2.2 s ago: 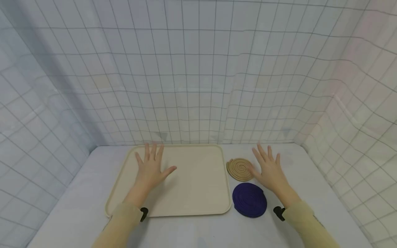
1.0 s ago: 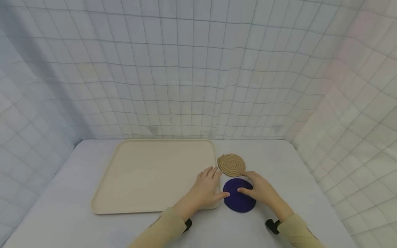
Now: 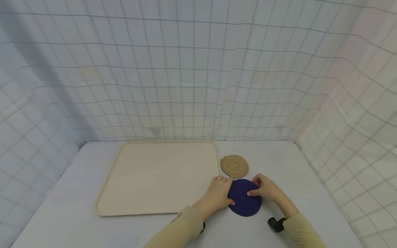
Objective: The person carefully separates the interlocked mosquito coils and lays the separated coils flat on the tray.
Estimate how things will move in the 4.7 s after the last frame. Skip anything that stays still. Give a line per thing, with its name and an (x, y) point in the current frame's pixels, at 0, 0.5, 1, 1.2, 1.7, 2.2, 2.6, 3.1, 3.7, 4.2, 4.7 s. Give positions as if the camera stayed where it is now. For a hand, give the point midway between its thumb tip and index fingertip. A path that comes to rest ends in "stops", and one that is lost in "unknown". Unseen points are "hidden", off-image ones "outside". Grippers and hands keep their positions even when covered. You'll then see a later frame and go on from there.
purple mosquito coil: (244, 197) (243, 196) (228, 194) (223, 194) (216, 200) (212, 204) (209, 195) (212, 209) stops
purple mosquito coil: (244, 197) (243, 196) (228, 194) (223, 194) (217, 200) (213, 204) (212, 195) (215, 210) stops
left hand: (227, 192) (226, 187) (214, 183) (210, 186) (207, 189) (206, 191) (202, 188) (207, 202) (207, 201) (202, 197) (202, 197)
right hand: (244, 189) (243, 187) (232, 187) (227, 188) (225, 192) (218, 197) (217, 197) (214, 198) (212, 197) (213, 197) (210, 198)

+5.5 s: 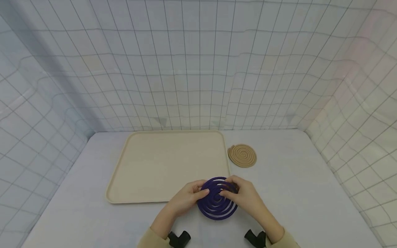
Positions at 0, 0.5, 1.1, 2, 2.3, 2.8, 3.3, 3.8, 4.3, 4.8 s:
purple mosquito coil: (216, 198) (213, 202) (212, 198) (210, 196) (206, 193) (208, 195) (202, 185) (194, 182) (185, 182) (177, 182)
purple mosquito coil: (218, 198) (214, 200) (213, 196) (211, 194) (207, 191) (208, 194) (210, 189) (213, 182) (214, 180) (214, 179)
left hand: (206, 188) (204, 186) (202, 184) (196, 182) (191, 180) (190, 184) (182, 181) (175, 179) (164, 176) (155, 181)
right hand: (215, 189) (210, 193) (210, 190) (211, 186) (212, 186) (214, 188) (215, 185) (216, 180) (218, 178) (218, 177)

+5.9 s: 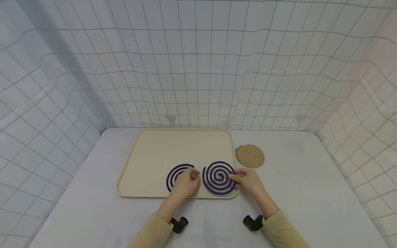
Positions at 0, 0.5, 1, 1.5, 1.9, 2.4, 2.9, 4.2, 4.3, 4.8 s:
tan mosquito coil: (250, 156) (250, 156) (250, 156) (250, 156) (250, 156) (250, 156) (250, 157) (254, 163) (253, 164) (240, 173)
tan mosquito coil: (250, 156) (250, 156) (250, 156) (250, 156) (250, 156) (250, 156) (250, 157) (254, 163) (253, 164) (240, 173)
left hand: (193, 177) (195, 178) (199, 182) (200, 183) (201, 177) (228, 164) (237, 158) (233, 158) (231, 159) (219, 166)
right hand: (223, 175) (222, 174) (223, 175) (224, 178) (234, 170) (251, 159) (255, 154) (258, 160) (256, 161) (245, 172)

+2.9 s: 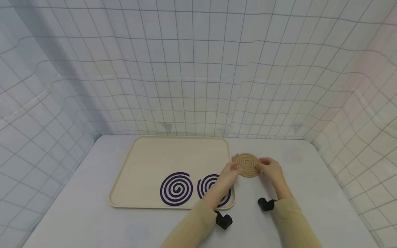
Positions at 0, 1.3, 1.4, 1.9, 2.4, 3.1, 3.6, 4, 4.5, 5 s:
tan mosquito coil: (247, 165) (251, 171) (249, 172) (237, 182) (223, 197) (216, 207) (216, 208) (215, 208) (213, 208) (211, 210)
tan mosquito coil: (247, 165) (251, 171) (249, 172) (237, 182) (223, 197) (216, 207) (216, 208) (215, 208) stops
left hand: (234, 166) (229, 166) (228, 167) (216, 174) (205, 184) (202, 193) (202, 194) (198, 199) (197, 194) (198, 197)
right hand: (252, 162) (255, 168) (253, 170) (241, 181) (228, 193) (222, 200) (219, 199) (219, 200) (216, 199) (215, 200)

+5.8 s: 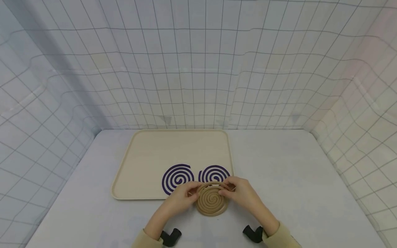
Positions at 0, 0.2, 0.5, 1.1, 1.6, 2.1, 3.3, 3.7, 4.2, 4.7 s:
tan mosquito coil: (212, 198) (211, 197) (212, 197) (212, 196) (209, 197) (209, 195) (208, 191) (209, 189) (209, 189) (206, 197)
left hand: (196, 189) (197, 188) (197, 194) (198, 193) (197, 187) (197, 193) (194, 182) (193, 189) (192, 189) (194, 185)

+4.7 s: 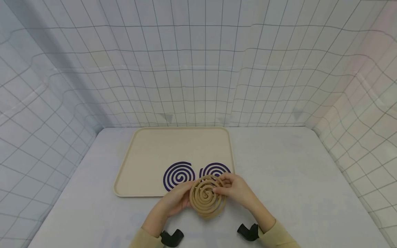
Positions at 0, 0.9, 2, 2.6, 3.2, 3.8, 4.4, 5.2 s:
tan mosquito coil: (207, 197) (205, 186) (205, 176) (202, 167) (198, 161) (196, 158) (193, 154) (191, 151)
tan mosquito coil: (207, 194) (207, 185) (211, 172) (213, 161) (216, 155) (219, 154) stops
left hand: (195, 183) (189, 178) (187, 176) (187, 168) (186, 165) (182, 161) (176, 155) (174, 152)
right hand: (208, 187) (210, 184) (215, 172) (216, 163) (219, 158) (223, 157) (225, 154) (224, 153)

